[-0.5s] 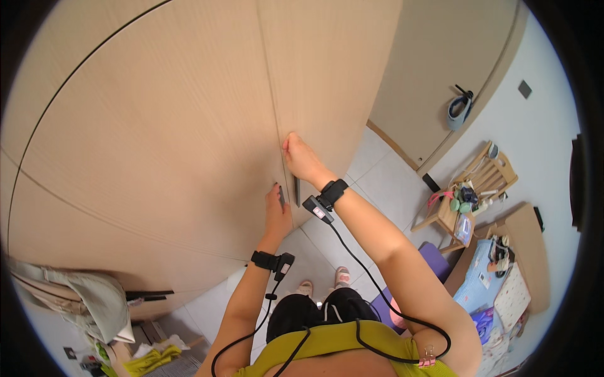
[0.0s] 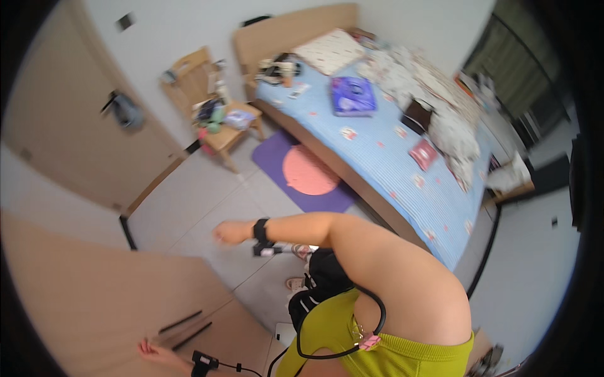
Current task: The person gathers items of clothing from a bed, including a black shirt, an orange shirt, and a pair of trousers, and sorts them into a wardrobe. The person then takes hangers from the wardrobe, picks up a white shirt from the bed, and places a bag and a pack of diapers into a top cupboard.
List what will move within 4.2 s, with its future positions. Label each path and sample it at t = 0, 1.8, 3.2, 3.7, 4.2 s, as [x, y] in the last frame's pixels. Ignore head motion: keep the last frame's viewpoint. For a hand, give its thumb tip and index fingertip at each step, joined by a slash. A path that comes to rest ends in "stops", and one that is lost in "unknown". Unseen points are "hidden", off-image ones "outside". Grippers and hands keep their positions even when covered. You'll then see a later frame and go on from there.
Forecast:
large purple tissue pack: [353, 96] [372, 64] [325, 355] [250, 173] [252, 161]
left hand: [149, 347]/[140, 346] [322, 180]/[302, 173] [291, 317]/[258, 335] unknown
right hand: [220, 242]/[220, 240] [370, 86]/[372, 88] [242, 240]/[233, 226] [257, 171]/[255, 161] [277, 156]/[274, 150]

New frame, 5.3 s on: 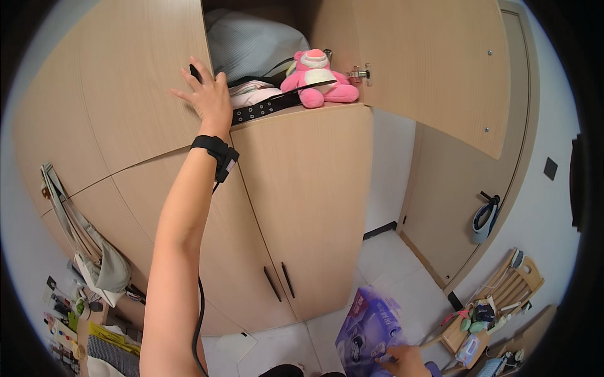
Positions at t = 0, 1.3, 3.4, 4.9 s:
large purple tissue pack: [368, 333] [97, 191] [115, 91] hidden
wooden cupboard door with black handle: [434, 64] [434, 64] [446, 59] [349, 101]
wooden cupboard door with black handle: [146, 80] [42, 166] stops
left hand: [215, 92]/[216, 85] [218, 280]/[132, 250] [113, 162]/[104, 143] [304, 202]/[300, 187]
right hand: [383, 362]/[390, 355] [73, 47]/[96, 29] [521, 157]/[525, 149] outside

